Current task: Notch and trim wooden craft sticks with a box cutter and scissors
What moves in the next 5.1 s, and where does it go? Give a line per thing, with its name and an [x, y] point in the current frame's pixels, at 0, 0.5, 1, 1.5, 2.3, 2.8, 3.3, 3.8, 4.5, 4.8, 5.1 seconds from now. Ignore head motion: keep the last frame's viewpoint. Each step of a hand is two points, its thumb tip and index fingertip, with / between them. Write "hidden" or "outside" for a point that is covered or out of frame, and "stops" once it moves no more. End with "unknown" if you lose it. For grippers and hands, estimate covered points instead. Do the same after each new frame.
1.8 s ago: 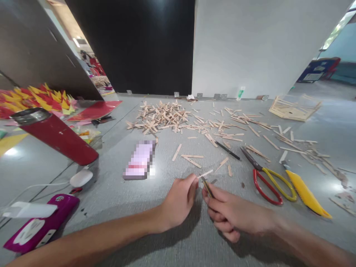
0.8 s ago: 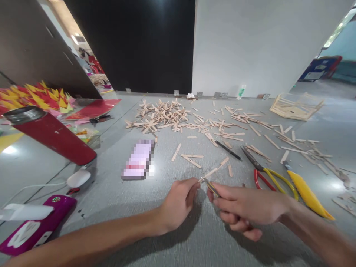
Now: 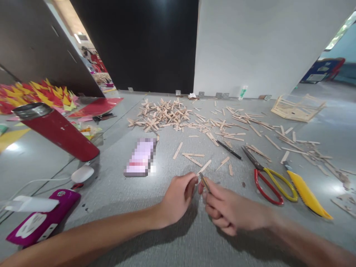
wooden craft stick with a marked slot: [203, 168] [204, 170] [204, 170] [205, 171] [203, 187] [210, 194] [196, 181] [205, 181] [243, 184] [213, 161] [207, 164]
slim yellow box cutter: [207, 188] [205, 191] [206, 189] [208, 190] [215, 194] [222, 202] [249, 169] [242, 169] [232, 178] stops
left hand: [199, 179]/[196, 193] [199, 179]/[195, 195] [198, 179]/[197, 194] [199, 180]/[195, 194] [220, 200]/[208, 192] [220, 218]/[210, 202] [210, 190]/[198, 187] [220, 186]/[214, 174] [237, 193]/[236, 193] [223, 175]/[205, 173] [214, 167]/[207, 171]
right hand: [195, 191]/[204, 199] [191, 195]/[196, 197] [192, 197]/[203, 201] [197, 195]/[205, 200] [212, 203]/[231, 214] [226, 211]/[243, 216] [247, 173]/[263, 181] [236, 172]/[240, 183] [231, 182]/[229, 190] stops

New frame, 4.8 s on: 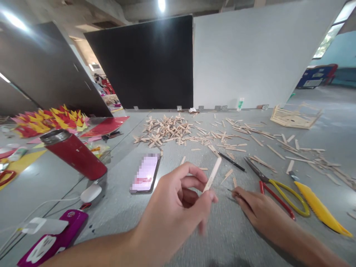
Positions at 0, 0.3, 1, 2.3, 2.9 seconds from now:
slim yellow box cutter: [236, 194] [236, 193] [235, 192] [235, 192] [244, 189]
left hand: [221, 190]/[205, 189] [213, 182]/[207, 186] [222, 189]/[211, 185] [220, 191]/[213, 177] [220, 189]/[213, 179]
right hand: [234, 195]/[233, 203] [234, 195]/[234, 203] [235, 195]/[231, 200] [235, 195]/[231, 201] [245, 192]/[233, 180]

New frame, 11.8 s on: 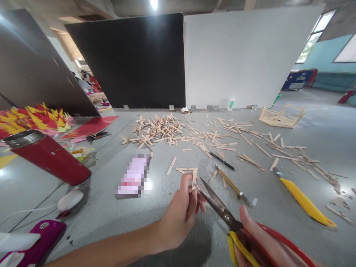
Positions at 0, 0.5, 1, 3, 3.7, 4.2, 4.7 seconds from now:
wooden craft stick with a marked slot: [194, 181] [197, 184] [201, 188] [200, 183] [197, 180] [197, 175] [201, 177]
scissors with red and yellow handles: [237, 227] [237, 219] hidden [237, 218] hidden hidden [236, 218]
left hand: [204, 189]/[200, 190] [205, 193]/[205, 187] [208, 198]/[210, 195] [203, 190]/[205, 197] [199, 184]/[205, 186] [199, 181]/[206, 182] [199, 181]/[201, 184]
right hand: [230, 208]/[246, 265] [233, 198]/outside unknown

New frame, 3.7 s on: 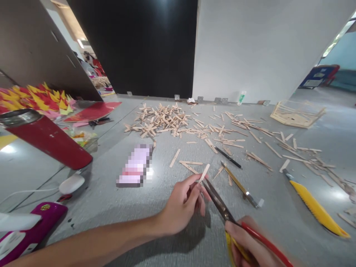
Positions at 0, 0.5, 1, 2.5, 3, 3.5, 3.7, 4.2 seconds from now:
wooden craft stick with a marked slot: [203, 176] [204, 171] [208, 174] [210, 181] [210, 181] [210, 173] [207, 170] [209, 164]
scissors with red and yellow handles: hidden hidden [242, 219] hidden [239, 218] [243, 209] [244, 206] [253, 203]
left hand: [206, 181]/[211, 183] [207, 179]/[212, 179] [206, 178]/[207, 181] [202, 177]/[198, 193] [202, 175]/[196, 192] [205, 170]/[195, 187] [203, 167]/[193, 184] [207, 166]/[203, 181]

